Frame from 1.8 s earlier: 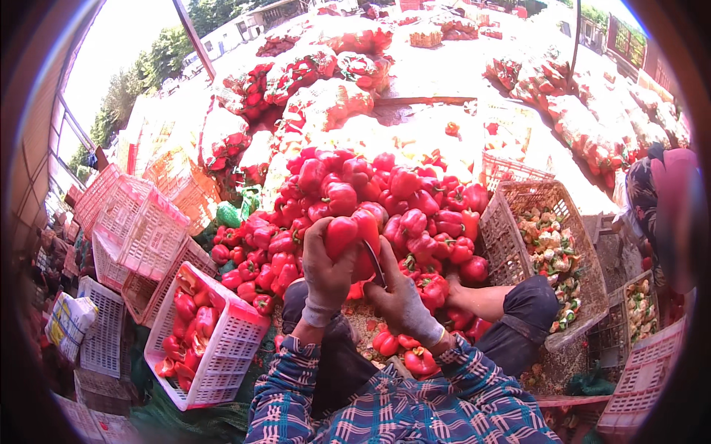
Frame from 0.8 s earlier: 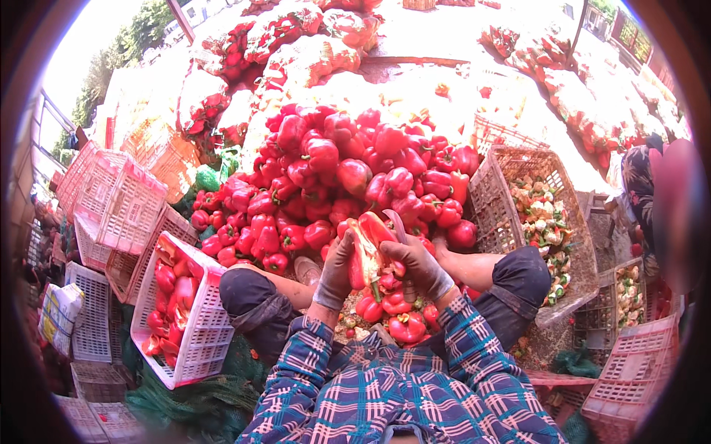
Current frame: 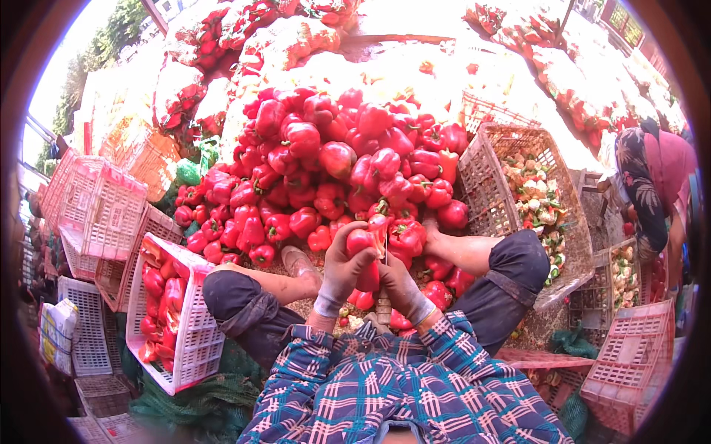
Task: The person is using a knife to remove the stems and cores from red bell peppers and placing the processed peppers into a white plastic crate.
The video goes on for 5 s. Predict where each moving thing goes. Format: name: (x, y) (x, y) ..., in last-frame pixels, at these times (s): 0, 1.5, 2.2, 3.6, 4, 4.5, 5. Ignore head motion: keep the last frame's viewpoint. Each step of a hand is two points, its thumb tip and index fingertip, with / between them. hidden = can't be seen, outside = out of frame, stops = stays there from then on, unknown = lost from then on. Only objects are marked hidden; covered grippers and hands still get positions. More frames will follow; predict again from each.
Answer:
small knife: (384, 272) hidden (269, 184) (304, 195) (319, 188) (355, 140) (344, 164)
small red pepper piece: hidden (253, 308) (266, 298) hidden hidden hidden hidden
red bell pepper: hidden hidden hidden (286, 179) (295, 150) (328, 147) (324, 182)
left hand: (374, 250)/(365, 226) (255, 316)/(246, 314) (275, 298)/(262, 304) (260, 175)/(264, 166) (267, 149)/(272, 144) (301, 142)/(305, 129) (331, 198)/(317, 151)
right hand: (369, 262)/(362, 258) (402, 216)/(401, 204) (257, 193)/(261, 184) (303, 225)/(314, 171) (313, 214)/(327, 168) (330, 163)/(334, 140) (322, 217)/(340, 155)

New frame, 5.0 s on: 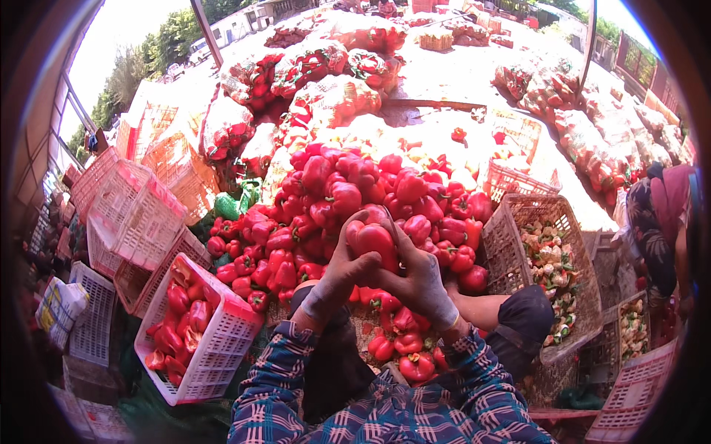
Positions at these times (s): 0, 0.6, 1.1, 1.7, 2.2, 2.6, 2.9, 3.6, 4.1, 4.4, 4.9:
small knife: (391, 228) (423, 249) (403, 258) (428, 276) (466, 265) (487, 259) (500, 255) (510, 261) (511, 254) (438, 276) (418, 279)
red bell pepper: (372, 241) (385, 261) (388, 251) (366, 229) (161, 295) hidden hidden hidden hidden hidden hidden
pepper core with stem: hidden (385, 288) (395, 278) (399, 276) hidden hidden hidden hidden hidden hidden hidden
red bell pepper: hidden hidden hidden hidden hidden hidden hidden hidden (392, 300) (393, 285) (402, 278)
left hand: (378, 255)/(366, 214) (378, 254)/(390, 234) (381, 243)/(386, 231) (361, 222)/(356, 210) (162, 294)/(149, 289) (228, 272)/(226, 272) (307, 231)/(308, 228) (405, 291)/(393, 271) (400, 302)/(389, 290) (394, 287)/(384, 279) (406, 287)/(389, 271)
right hand: (368, 269)/(387, 220) (413, 261)/(395, 244) (383, 292)/(391, 257) (400, 289)/(399, 273) (553, 250)/(565, 241) (507, 263)/(515, 253) (504, 274)/(507, 265) (511, 278)/(519, 263) (512, 272)/(520, 260) (436, 299)/(442, 294) (415, 294)/(416, 296)

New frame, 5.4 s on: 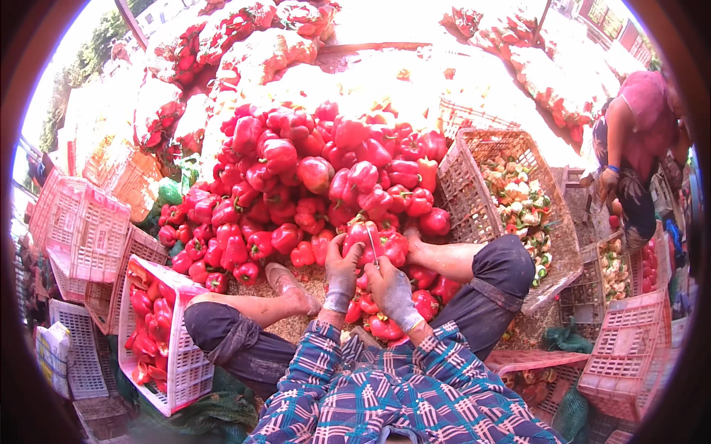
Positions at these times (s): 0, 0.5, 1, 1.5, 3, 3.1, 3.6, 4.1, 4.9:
small knife: (373, 249) (381, 272) (383, 236) (395, 244) (532, 193) hidden hidden hidden (390, 284)
red bell pepper: (361, 242) (349, 239) (368, 248) (372, 256) (372, 244) (374, 244) (385, 249) (375, 245) (353, 234)
left hand: (361, 243)/(350, 237) (334, 237)/(335, 231) (369, 251)/(366, 238) (365, 257)/(365, 247) (345, 246)/(362, 231) (350, 245)/(363, 227) (366, 250)/(368, 232) (352, 242)/(361, 225) (326, 233)/(329, 214)
right hand: (368, 267)/(373, 270) (378, 293)/(385, 284) (374, 261)/(386, 236) (379, 258)/(390, 233) (518, 203)/(534, 188) (500, 208)/(513, 186) (380, 280)/(381, 253) (385, 282)/(396, 254) (376, 298)/(375, 289)

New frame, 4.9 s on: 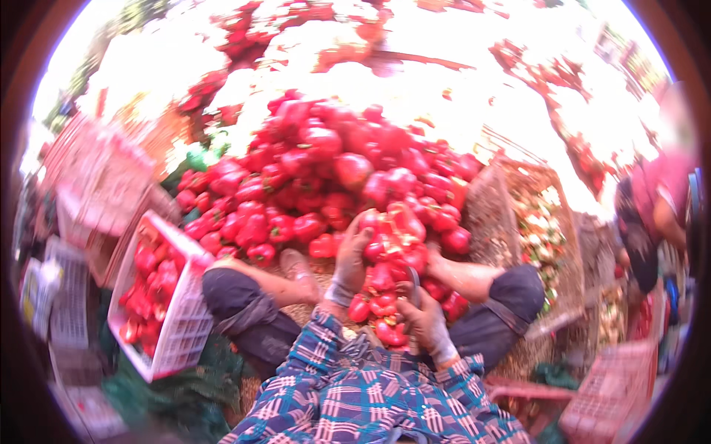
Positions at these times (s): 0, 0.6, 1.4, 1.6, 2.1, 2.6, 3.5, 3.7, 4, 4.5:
small knife: (414, 291) (417, 282) (404, 324) (412, 319) (411, 313) (400, 306) (476, 272) (490, 265) (517, 250) (499, 247)
red bell pepper: (393, 235) (154, 251) hidden hidden hidden hidden hidden hidden hidden hidden
red bell pepper: hidden hidden (368, 269) (368, 269) (369, 268) (369, 252) (383, 255) (387, 261) (306, 224) (135, 323)
left hand: (369, 228)/(374, 211) (162, 257)/(150, 249) (333, 269)/(331, 259) (367, 304)/(355, 292) (382, 280)/(377, 271) (359, 249)/(365, 247) (372, 259)/(375, 248) (376, 264)/(381, 250) (291, 218)/(297, 211) (140, 305)/(137, 298)
right hand: (399, 301)/(398, 293) (404, 297)/(404, 284) (395, 313)/(394, 308) (407, 307)/(404, 303) (405, 302)/(401, 299) (389, 304)/(387, 297) (399, 267)/(406, 262) (405, 257)/(411, 260) (532, 230)/(517, 233) (509, 229)/(502, 225)

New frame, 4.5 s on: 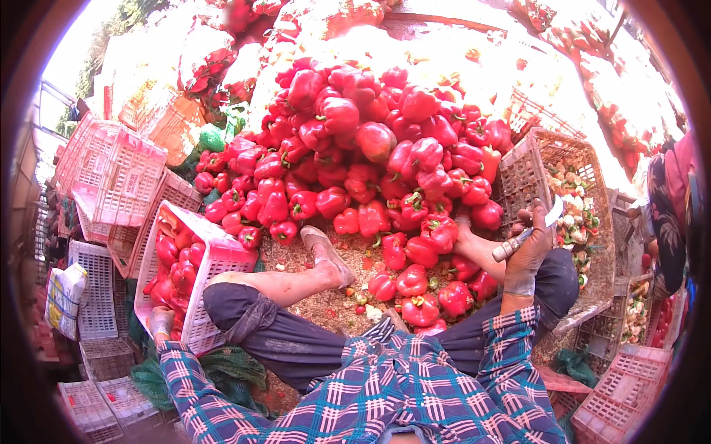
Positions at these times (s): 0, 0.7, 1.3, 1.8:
small knife: (533, 228) (437, 245) (403, 248) (397, 208)
red bell pepper: (302, 204) (308, 201) (312, 205) (370, 202)
left hand: (167, 297)/(164, 290) (314, 207)/(315, 196) (318, 212)/(303, 197) (374, 221)/(352, 184)
right hand: (545, 209)/(538, 203) (434, 236)/(426, 234) (399, 254)/(397, 260) (396, 212)/(401, 213)

